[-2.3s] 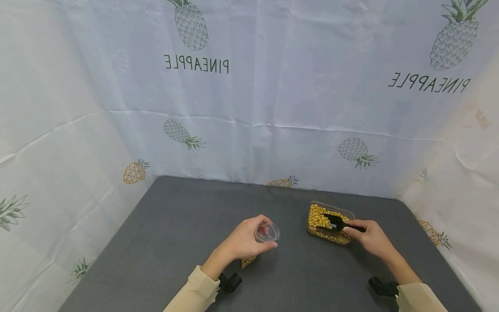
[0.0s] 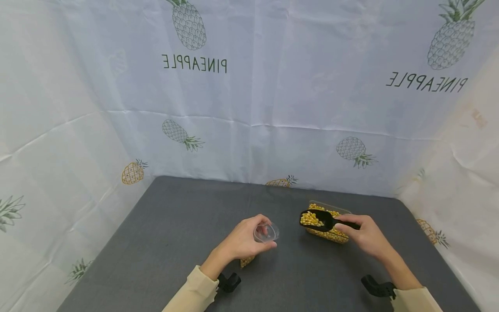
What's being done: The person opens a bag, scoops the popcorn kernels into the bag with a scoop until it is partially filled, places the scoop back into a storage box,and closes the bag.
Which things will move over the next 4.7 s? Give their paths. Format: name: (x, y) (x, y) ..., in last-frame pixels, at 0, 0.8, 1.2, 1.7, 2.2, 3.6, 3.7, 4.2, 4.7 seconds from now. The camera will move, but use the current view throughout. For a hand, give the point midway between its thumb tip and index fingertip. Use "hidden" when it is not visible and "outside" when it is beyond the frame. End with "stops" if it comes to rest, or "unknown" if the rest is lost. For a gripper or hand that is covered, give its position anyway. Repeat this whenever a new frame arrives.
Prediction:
black plastic scoop: (324, 221) (312, 228) (306, 229) (298, 229) (294, 229) (288, 230) stops
right hand: (336, 224) (325, 230) (318, 231) (311, 231) (305, 232) (298, 232) stops

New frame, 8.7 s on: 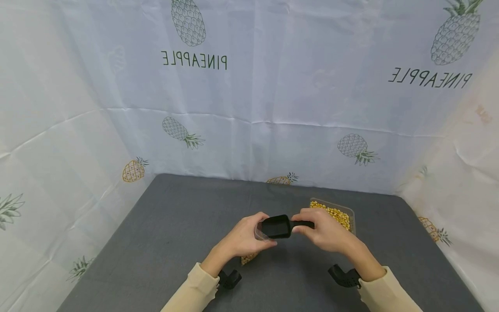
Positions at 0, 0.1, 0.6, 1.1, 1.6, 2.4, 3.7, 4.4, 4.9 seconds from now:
black plastic scoop: (283, 226) (285, 226) (293, 225) (304, 224) (315, 221) (334, 216) (353, 222) (348, 224) (341, 223)
right hand: (291, 231) (292, 231) (303, 228) (316, 225) (328, 222) (346, 219) (364, 225) (357, 226) (350, 228)

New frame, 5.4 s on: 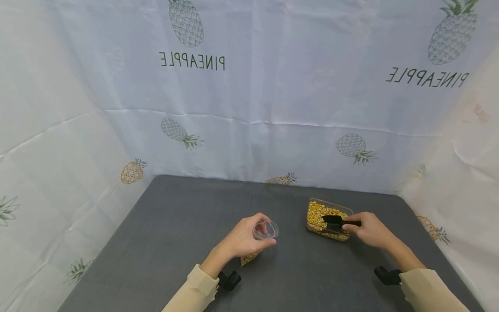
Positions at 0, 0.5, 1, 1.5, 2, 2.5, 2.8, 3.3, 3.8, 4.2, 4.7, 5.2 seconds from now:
black plastic scoop: (338, 223) (335, 222) (332, 222) (332, 222) (336, 220) (336, 218) (338, 219) (338, 217) (337, 215) (331, 213) (325, 214) (316, 216)
right hand: (345, 227) (342, 227) (339, 227) (339, 227) (342, 225) (345, 224) (348, 224) (350, 222) (349, 220) (344, 218) (337, 218) (329, 218)

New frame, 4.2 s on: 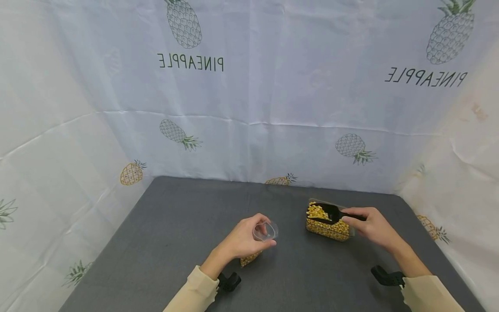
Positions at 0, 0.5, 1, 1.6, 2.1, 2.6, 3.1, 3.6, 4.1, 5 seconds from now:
black plastic scoop: (331, 213) (324, 215) (316, 216) (307, 218) (300, 219) (294, 223) (291, 225) (289, 225) stops
right hand: (344, 219) (337, 218) (329, 218) (320, 219) (313, 220) (306, 225) (304, 226) (301, 225) stops

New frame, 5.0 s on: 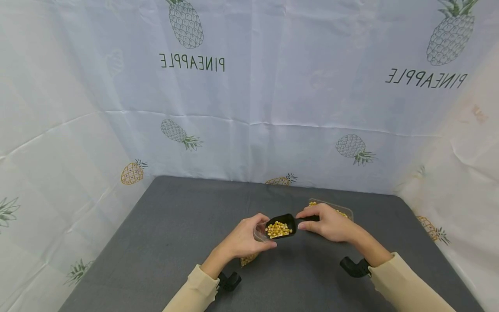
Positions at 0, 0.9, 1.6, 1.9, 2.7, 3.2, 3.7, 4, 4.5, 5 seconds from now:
black plastic scoop: (287, 225) (284, 224) (284, 224) (282, 224) (279, 225) (279, 225) (288, 224) (294, 223) (306, 223) (320, 223)
right hand: (298, 225) (294, 225) (292, 225) (291, 226) (287, 228) (288, 228) (297, 226) (305, 224) (317, 223) (332, 224)

